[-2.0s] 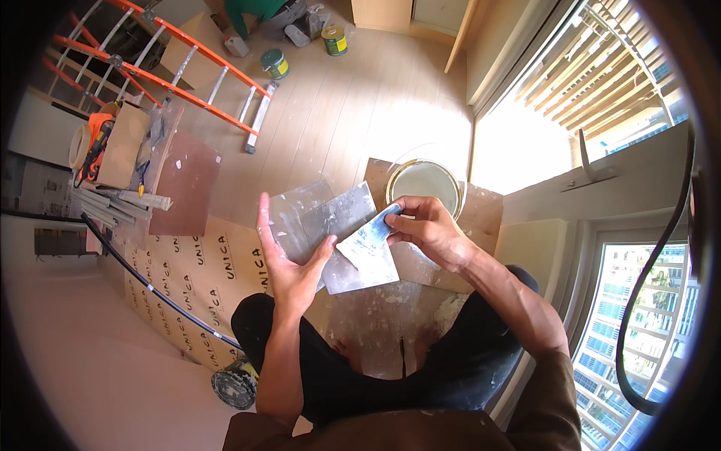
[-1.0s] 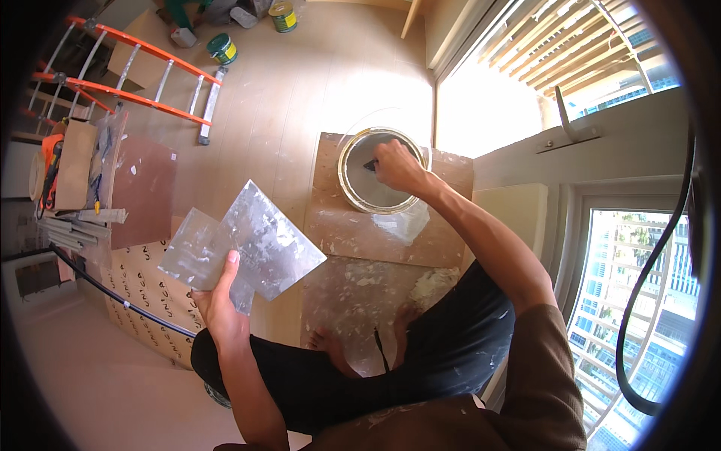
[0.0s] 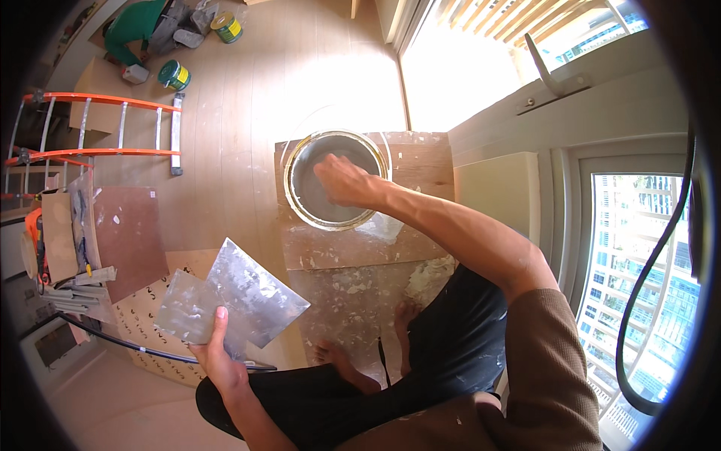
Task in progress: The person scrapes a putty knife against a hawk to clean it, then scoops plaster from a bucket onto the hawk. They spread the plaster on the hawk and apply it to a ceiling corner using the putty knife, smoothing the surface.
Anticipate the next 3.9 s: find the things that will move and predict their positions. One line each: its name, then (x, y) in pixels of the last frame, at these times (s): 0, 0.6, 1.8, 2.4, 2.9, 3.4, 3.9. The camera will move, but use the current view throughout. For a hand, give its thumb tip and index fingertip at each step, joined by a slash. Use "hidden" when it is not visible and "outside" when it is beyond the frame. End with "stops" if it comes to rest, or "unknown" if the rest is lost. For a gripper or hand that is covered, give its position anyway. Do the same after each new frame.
small dark-handled putty knife: (321, 184) (317, 188) (316, 184) (332, 172) (362, 139) (358, 203) (397, 251)
square metal plate (hawk): (255, 293) (261, 291) (260, 279) (273, 236) (317, 186) (317, 207) (312, 267)
rectangular metal scraper plate: (191, 311) (200, 306) (199, 290) (210, 243) (251, 175) (226, 174) (202, 200)
left hand: (219, 310)/(200, 300) (228, 306)/(209, 296) (228, 291)/(215, 275) (240, 244)/(226, 230) (285, 178)/(274, 165) (264, 184)/(264, 166) (234, 230)/(249, 191)
right hand: (333, 187)/(332, 182) (326, 188)/(328, 184) (335, 172)/(330, 176) (361, 164)/(352, 160) (399, 126)/(381, 124) (460, 192)/(417, 196) (455, 247)/(441, 264)

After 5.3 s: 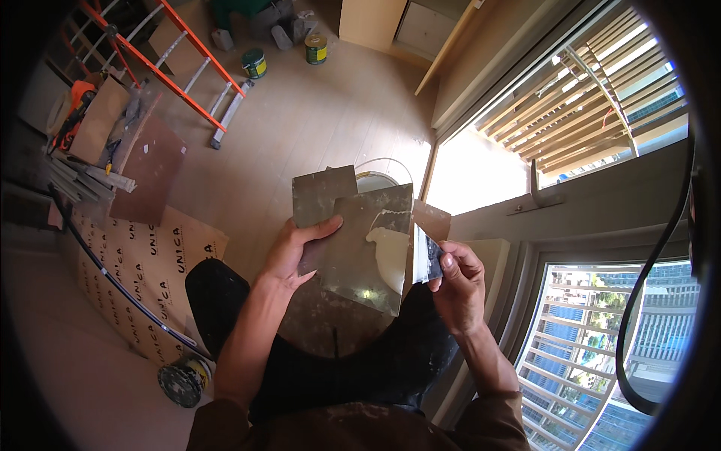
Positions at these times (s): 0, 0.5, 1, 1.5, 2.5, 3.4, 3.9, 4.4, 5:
small dark-handled putty knife: (427, 256) (421, 270) (425, 265) (451, 256) (427, 265) hidden hidden hidden hidden
square metal plate (hawk): (368, 248) (376, 253) (360, 249) (362, 263) (361, 244) (337, 233) (619, 57) hidden hidden
rectangular metal scraper plate: (321, 196) (329, 198) (312, 196) (316, 215) (311, 193) (292, 191) hidden hidden hidden
left hand: (335, 218)/(341, 204) (346, 224)/(350, 208) (327, 220)/(329, 206) (328, 240)/(328, 223) (320, 222)/(325, 208) (313, 214)/(307, 194) unknown
right hand: (448, 257)/(442, 245) (436, 269)/(430, 257) (442, 274)/(440, 262) (455, 280)/(466, 265) (433, 287)/(438, 273) (442, 236)/(441, 232) (477, 135)/(460, 132) (628, 209)/(600, 210) unknown

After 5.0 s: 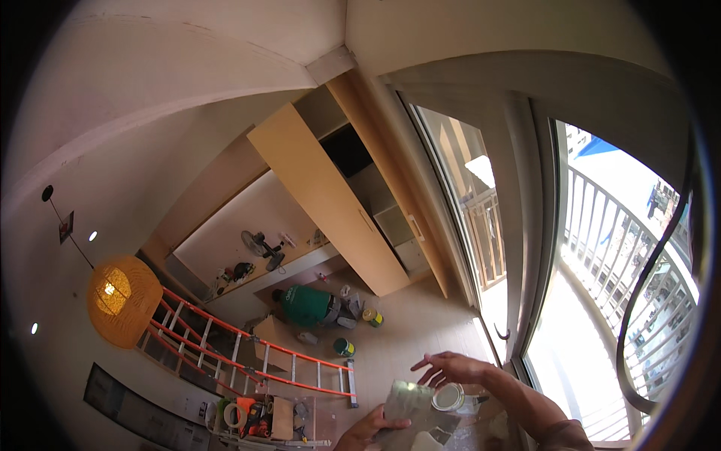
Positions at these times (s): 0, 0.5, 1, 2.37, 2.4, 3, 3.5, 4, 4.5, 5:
square metal plate (hawk): (419, 426) outside outside (400, 439) (401, 439) (426, 440) (427, 440) (434, 443) (435, 446) (431, 441)
rectangular metal scraper plate: (407, 400) (443, 411) (446, 418) (495, 415) (492, 415) (475, 397) (466, 405) (462, 416) (463, 424) (460, 436)
left hand: (408, 424)/(412, 405) (435, 442)/(446, 412) outside/(435, 437) (378, 420)/(389, 428) (379, 420)/(390, 429) (400, 420)/(398, 439) (409, 416)/(411, 431) (419, 422)/(424, 429) (421, 429)/(418, 439) (419, 428)/(427, 434)
right hand: (427, 357)/(415, 373) (429, 395)/(425, 391) (443, 393)/(437, 383) (496, 404)/(509, 382) (494, 402)/(508, 378) (464, 390)/(464, 367) (454, 398)/(453, 376) (448, 411)/(447, 394) (448, 418)/(446, 403) (443, 429)/(442, 414)

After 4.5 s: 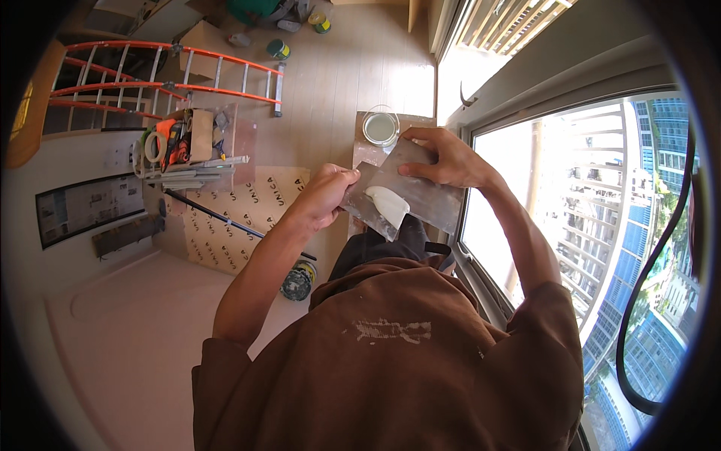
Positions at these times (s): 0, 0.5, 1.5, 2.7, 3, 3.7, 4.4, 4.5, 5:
square metal plate (hawk): (374, 202) (367, 190) (310, 192) (354, 185) (359, 192) (351, 188) (310, 181) (309, 183) (319, 218)
rectangular metal scraper plate: (417, 185) (413, 203) (370, 190) (416, 139) (410, 163) (381, 55) (382, 174) (388, 177) (381, 132)
left hand: (361, 167)/(354, 183) (357, 164)/(364, 176) (297, 135)/(324, 144) (336, 144)/(343, 155) (346, 167)/(352, 172) (327, 171)/(338, 163) (283, 146)/(313, 140) (273, 150)/(301, 142) (288, 168)/(307, 171)
right hand: (404, 168)/(403, 142) (396, 184)/(395, 156) (403, 220)/(381, 217) (387, 122)/(389, 100) (383, 151)/(386, 129) (395, 43)/(379, 1) (404, 203)/(384, 199) (404, 203)/(387, 200) (366, 115)/(367, 77)

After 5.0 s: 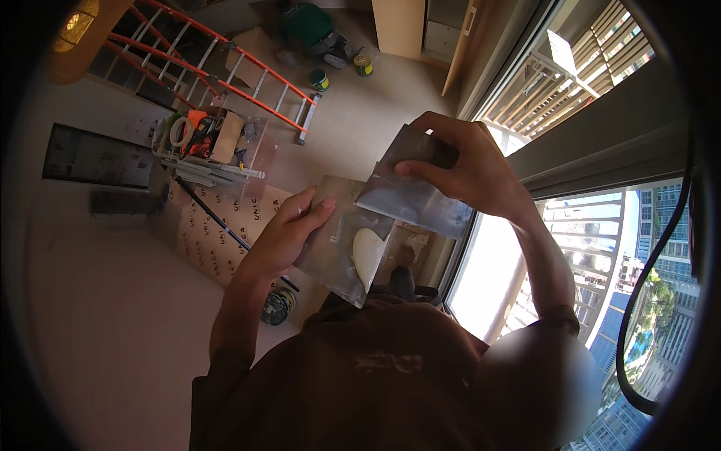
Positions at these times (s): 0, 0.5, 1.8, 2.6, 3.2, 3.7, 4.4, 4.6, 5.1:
square metal plate (hawk): (344, 240) (361, 245) (337, 218) (351, 234) (353, 241) (334, 212) (350, 237) (343, 237) (318, 202)
rectangular metal scraper plate: (417, 184) (412, 218) (393, 223) (407, 205) (392, 164) (401, 229) (378, 242) (379, 214) (396, 187)
left hand: (332, 191)/(344, 199) (356, 210)/(366, 221) (321, 180)/(342, 189) (335, 196)/(347, 203) (333, 208)/(342, 220) (309, 178)/(327, 185) (337, 197)/(350, 210) (343, 202)/(355, 214) (308, 180)/(322, 185)
right hand: (410, 168)/(417, 138) (396, 205)/(397, 179) (404, 253)/(395, 245) (383, 192)/(388, 166) (404, 154)/(400, 116) (424, 257)/(421, 250) (405, 221)/(391, 216) (380, 200)/(374, 184) (400, 152)/(383, 158)

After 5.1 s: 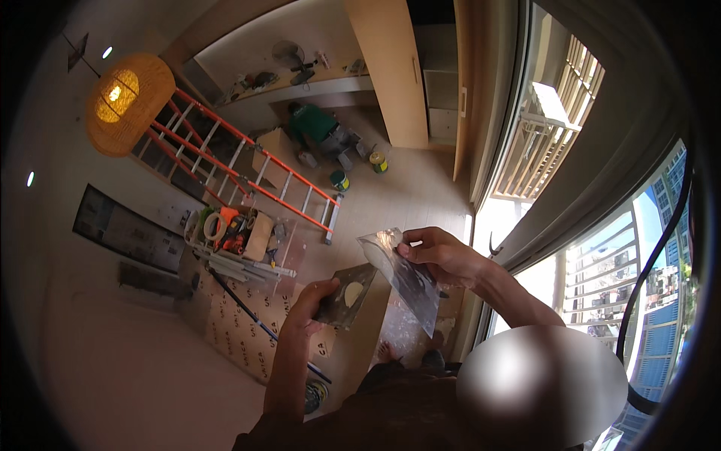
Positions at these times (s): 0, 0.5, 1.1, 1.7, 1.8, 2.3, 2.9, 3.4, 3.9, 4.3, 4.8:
square metal plate (hawk): (345, 297) (341, 283) (343, 276) (355, 272) (359, 273) (362, 281) outside outside outside outside (365, 20)
rectangular metal scraper plate: (403, 276) outside outside outside outside hidden hidden hidden hidden hidden outside
left hand: (334, 279)/(346, 283) (330, 283)/(340, 275) (327, 274)/(342, 271) (341, 259)/(341, 277) (345, 258)/(344, 277) (347, 271)/(358, 270) outside outside outside outside (339, 2)/(341, 6)
right hand: (401, 249)/(391, 255) outside unknown

